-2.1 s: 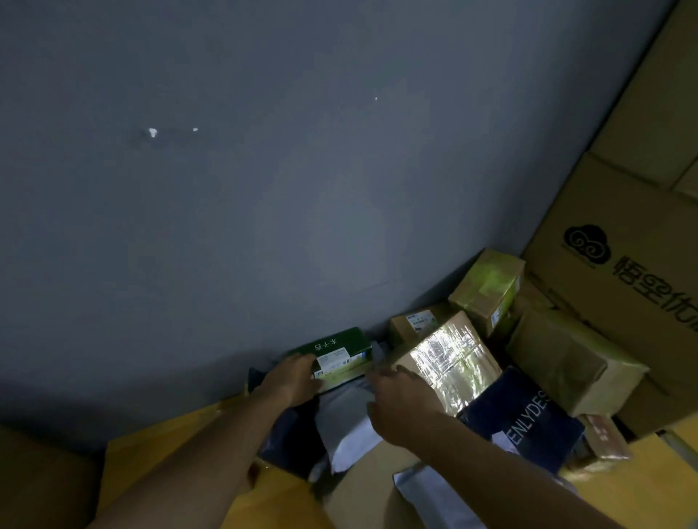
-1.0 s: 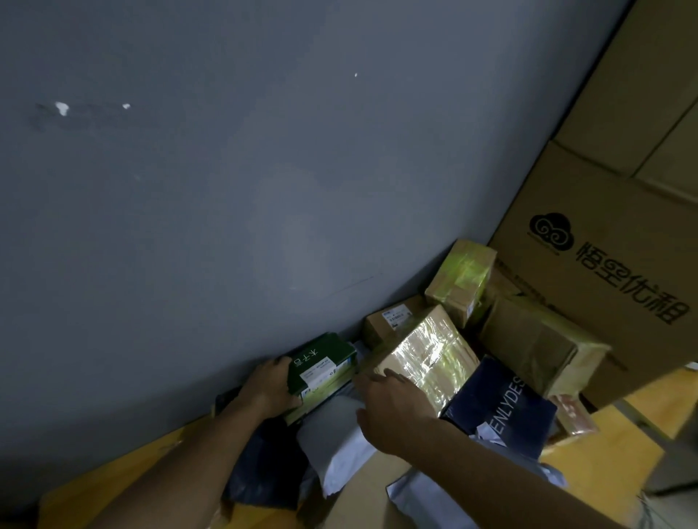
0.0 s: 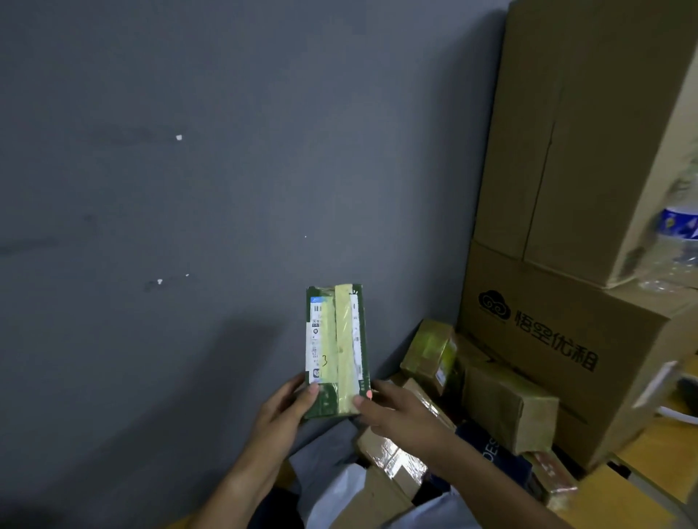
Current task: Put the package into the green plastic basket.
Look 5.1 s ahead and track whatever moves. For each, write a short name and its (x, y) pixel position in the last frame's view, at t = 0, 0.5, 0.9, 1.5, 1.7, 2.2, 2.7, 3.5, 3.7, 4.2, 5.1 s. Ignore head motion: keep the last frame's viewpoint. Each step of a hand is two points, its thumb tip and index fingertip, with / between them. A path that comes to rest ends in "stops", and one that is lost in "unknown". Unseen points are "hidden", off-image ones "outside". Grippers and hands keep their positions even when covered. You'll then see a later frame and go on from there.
green box with yellow tape: (336, 349) (432, 329) (519, 318) (613, 341) (659, 347) outside outside hidden outside outside outside
left hand: (318, 389)/(321, 374) (422, 406)/(410, 368) (533, 419)/(492, 359) (641, 443)/(580, 384) (691, 453)/(615, 388) outside unknown
right hand: (354, 396)/(348, 385) (474, 385)/(458, 362) (576, 381)/(543, 352) (694, 417)/(648, 374) outside/(695, 388) outside unknown

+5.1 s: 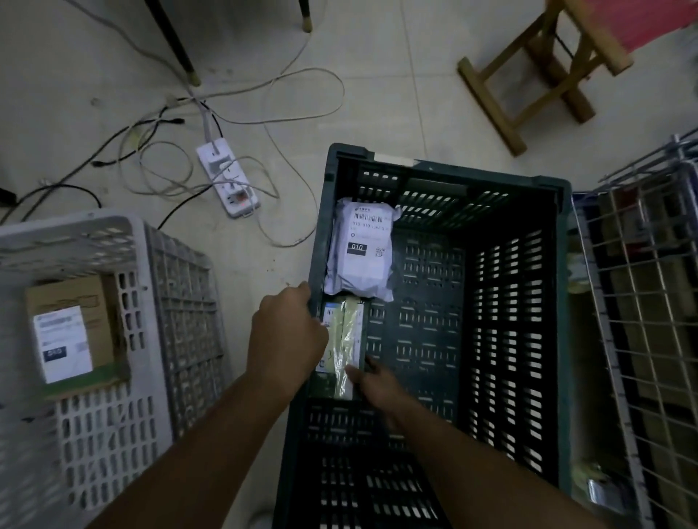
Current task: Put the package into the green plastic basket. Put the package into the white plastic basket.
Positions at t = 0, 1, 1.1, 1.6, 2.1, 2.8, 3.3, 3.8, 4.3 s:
left hand: (305, 319)/(315, 310) (320, 328)/(310, 318) (330, 343)/(313, 335) unknown
right hand: (351, 367)/(360, 359) (362, 357)/(373, 348) (377, 363)/(388, 348) unknown

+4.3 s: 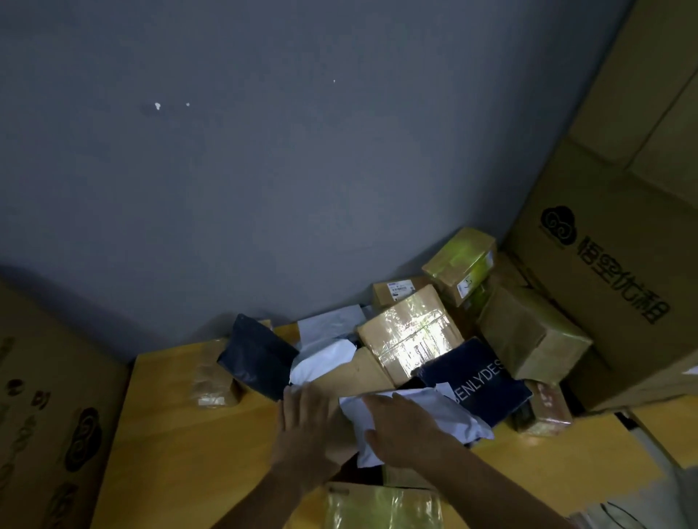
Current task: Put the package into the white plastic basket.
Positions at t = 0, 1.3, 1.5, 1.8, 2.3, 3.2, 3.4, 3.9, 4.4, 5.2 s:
brown cardboard box with white label: (344, 387) (286, 313) (275, 298) (289, 291) (278, 277) (282, 245) (288, 252) (387, 288) outside outside
flat gray mailer bag: (414, 418) (378, 406) stops
left hand: (342, 478)/(317, 421) (235, 315)/(260, 320) (213, 311)/(254, 314) (223, 316)/(245, 296) (211, 296)/(239, 282) (195, 309)/(223, 267) (205, 313)/(243, 278) (306, 353)/(326, 306) outside outside
right hand: (368, 425)/(368, 398) (298, 306)/(309, 319) (284, 310)/(310, 299) (284, 328)/(314, 292) (254, 320)/(325, 277) (304, 298)/(299, 280) (296, 303)/(304, 286) (409, 371)/(421, 329) outside outside

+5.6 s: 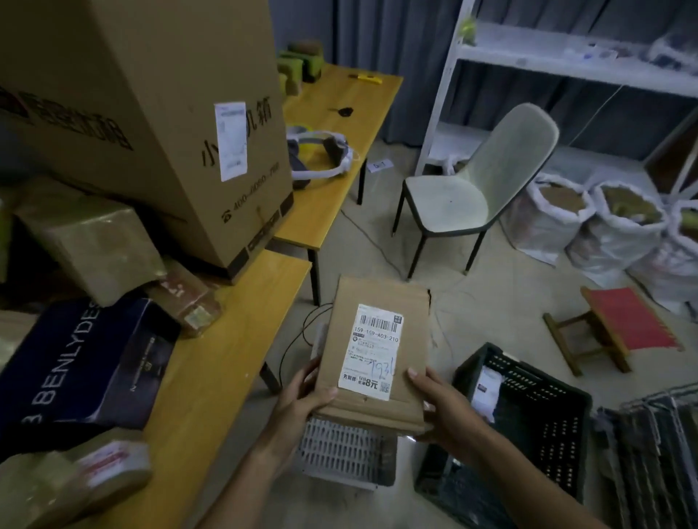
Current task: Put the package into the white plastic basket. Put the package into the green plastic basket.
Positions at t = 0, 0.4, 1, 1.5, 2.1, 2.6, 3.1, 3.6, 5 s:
brown cardboard box with white label: (374, 352) (361, 387) (337, 409) (331, 413) (328, 418) (333, 412) (333, 412) (333, 412) hidden
left hand: (338, 396)/(330, 361) (344, 429)/(333, 409) (307, 410)/(303, 398) (300, 408)/(301, 395) (300, 407)/(299, 395) (314, 406)/(310, 396) (351, 379)/(337, 358) (264, 386)/(231, 342) outside
right hand: (403, 371)/(404, 363) (371, 403)/(372, 396) (345, 421)/(346, 419) (340, 426)/(344, 421) (333, 435)/(338, 430) (343, 425)/(351, 417) (366, 380)/(363, 353) (284, 387)/(266, 322) outside

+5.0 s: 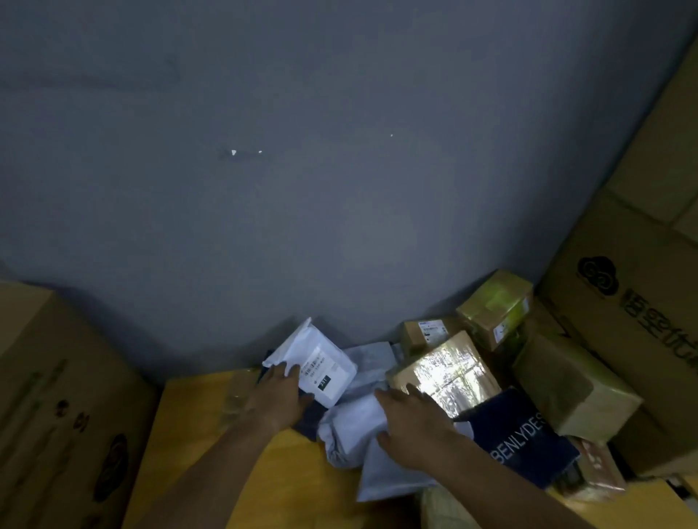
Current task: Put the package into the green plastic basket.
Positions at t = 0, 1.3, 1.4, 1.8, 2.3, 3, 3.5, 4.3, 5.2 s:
white mailer bag with 231 label: (314, 363) (340, 341) (342, 340) (344, 340) (365, 272) (372, 230) (371, 233) outside hidden
left hand: (312, 390)/(296, 362) (312, 332)/(308, 315) (312, 326)/(312, 304) (309, 304)/(314, 276) (314, 280)/(301, 263) (322, 270)/(323, 251) (321, 267)/(322, 251) (695, 389)/(692, 363) unknown
right hand: (377, 427)/(378, 388) (394, 382)/(397, 357) (394, 374)/(396, 342) (372, 361)/(372, 345) (393, 301)/(388, 298) (399, 256)/(395, 257) (396, 259)/(393, 259) outside unknown

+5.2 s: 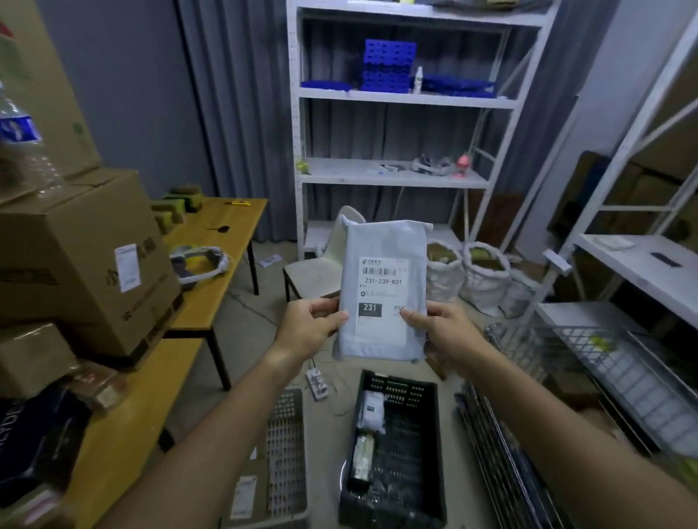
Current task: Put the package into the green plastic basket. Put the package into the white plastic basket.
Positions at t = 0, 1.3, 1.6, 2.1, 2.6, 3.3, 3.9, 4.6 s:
white mailer bag with 231 label: (383, 289) (400, 398) (398, 439) (389, 467) (385, 469) (386, 465) (386, 465) hidden
left hand: (342, 316)/(345, 305) (382, 408)/(383, 400) (378, 428)/(381, 421) (356, 429)/(353, 414) (355, 428)/(353, 410) (357, 426)/(354, 410) (365, 393)/(362, 377) (234, 261)/(222, 225)
right hand: (404, 313)/(400, 319) (409, 405)/(407, 406) (405, 444)/(404, 445) (394, 474)/(396, 479) (390, 474)/(394, 479) (391, 453)/(396, 453) (394, 402)/(394, 398) (257, 266)/(258, 243)

